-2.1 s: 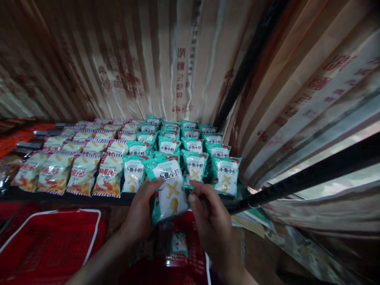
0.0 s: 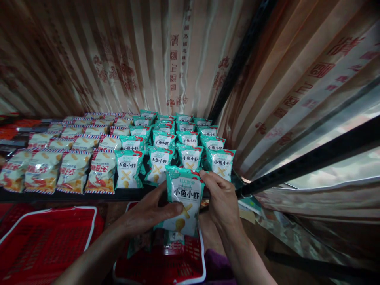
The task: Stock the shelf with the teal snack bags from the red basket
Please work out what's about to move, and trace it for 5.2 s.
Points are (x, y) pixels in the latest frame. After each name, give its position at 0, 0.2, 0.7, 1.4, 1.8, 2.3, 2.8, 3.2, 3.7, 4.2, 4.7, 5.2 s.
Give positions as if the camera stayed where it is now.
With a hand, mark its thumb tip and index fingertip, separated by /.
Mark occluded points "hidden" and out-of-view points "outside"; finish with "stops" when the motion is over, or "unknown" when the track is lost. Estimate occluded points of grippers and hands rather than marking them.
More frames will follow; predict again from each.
teal snack bag: (182, 201) (179, 197) (162, 176) (158, 173) (160, 175) (163, 177) (162, 175) (163, 175) (164, 175) (164, 176) (174, 183) (192, 174)
left hand: (185, 202)/(186, 183) (180, 194)/(181, 181) (160, 171)/(160, 168) (155, 166)/(156, 164) (155, 167)/(160, 165) (158, 169)/(158, 166) (158, 172)/(155, 169) (162, 175)/(157, 164) (164, 176)/(159, 163) (164, 176)/(160, 164) (174, 185)/(171, 169) (177, 188)/(177, 177)
right hand: (200, 172)/(200, 184) (201, 170)/(196, 177) (186, 179)/(178, 175) (172, 188)/(174, 175) (173, 187)/(175, 175) (177, 187)/(179, 172) (178, 191)/(175, 170) (177, 193)/(173, 173) (176, 191)/(175, 172) (174, 193)/(173, 171) (184, 182)/(188, 164) (196, 172)/(210, 155)

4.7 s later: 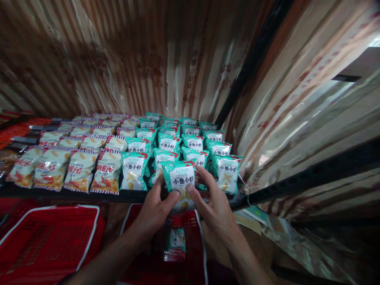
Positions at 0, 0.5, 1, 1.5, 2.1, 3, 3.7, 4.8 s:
teal snack bag: (180, 187) (198, 179) (207, 174) (203, 176) (199, 177) (189, 181) (161, 181) (161, 180)
left hand: (180, 189)/(176, 172) (183, 192)/(183, 181) (185, 206)/(183, 188) (190, 210)/(186, 190) (187, 212)/(184, 192) (179, 207)/(175, 189) (155, 199)/(150, 186) (159, 213)/(163, 189)
right hand: (190, 186)/(194, 168) (202, 177)/(217, 160) (209, 173)/(232, 158) (207, 174)/(227, 158) (203, 175)/(220, 159) (194, 178)/(209, 159) (166, 178)/(177, 156) (177, 170)/(178, 162)

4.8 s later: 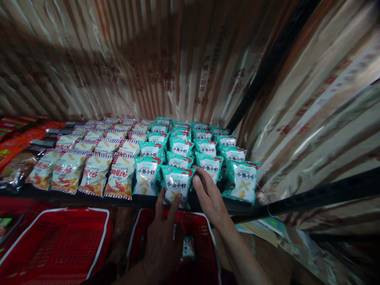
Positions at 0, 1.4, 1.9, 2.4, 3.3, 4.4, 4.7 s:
teal snack bag: (176, 187) (179, 181) (181, 181) (182, 179) stops
left hand: (175, 221)/(178, 197) (175, 211)/(178, 188) (174, 211)/(181, 189) (174, 211)/(182, 187) (176, 202)/(181, 182) (179, 211)/(184, 192) (189, 211)/(193, 193)
right hand: (195, 177)/(193, 168) (194, 173)/(188, 165) (185, 180)/(195, 163) (187, 177)/(194, 162) (186, 175)/(195, 160) (186, 180)/(200, 162) (199, 180)/(206, 163)

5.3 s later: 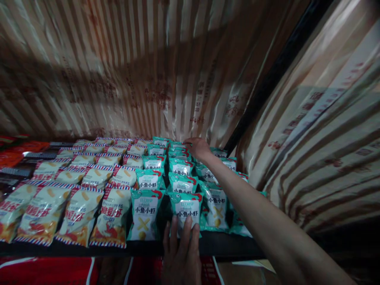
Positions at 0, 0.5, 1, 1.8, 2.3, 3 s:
left hand: (193, 243)/(196, 227) (195, 239)/(195, 225) (192, 237)/(195, 224) (192, 239)/(195, 223) (189, 238)/(195, 222) (185, 236)/(195, 220)
right hand: (187, 145)/(183, 144) (182, 148)/(180, 147) (184, 144)/(181, 144) (182, 149)/(180, 150) (181, 147)/(179, 147) (178, 159)/(177, 160)

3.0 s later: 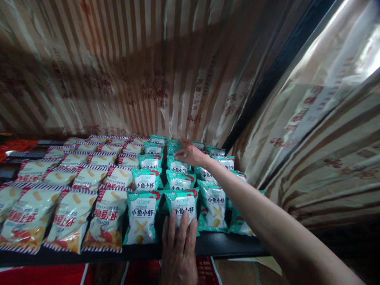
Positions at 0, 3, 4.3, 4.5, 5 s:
right hand: (177, 158)/(176, 159) outside/(190, 273) unknown

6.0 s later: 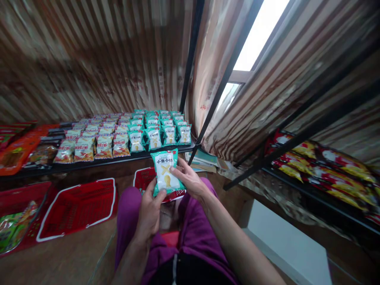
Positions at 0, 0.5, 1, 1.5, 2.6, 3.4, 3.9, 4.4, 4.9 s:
teal snack bag: (167, 172) (165, 173) (161, 171) (162, 167) (165, 180) (167, 185) (169, 189) (162, 187) (156, 182)
left hand: (168, 187)/(162, 175) (168, 188)/(161, 175) (164, 187)/(157, 174) (158, 186)/(149, 170) (157, 197)/(162, 179) (165, 197)/(161, 181) (165, 201)/(166, 185) (155, 197)/(159, 188) (151, 192)/(154, 183)
right hand: (171, 169)/(170, 158) (168, 167)/(168, 162) (168, 169)/(168, 159) (166, 173)/(167, 161) (174, 163)/(172, 159) (168, 165)/(166, 160) (166, 165)/(166, 171) (170, 166)/(168, 166) (172, 165)/(170, 163)

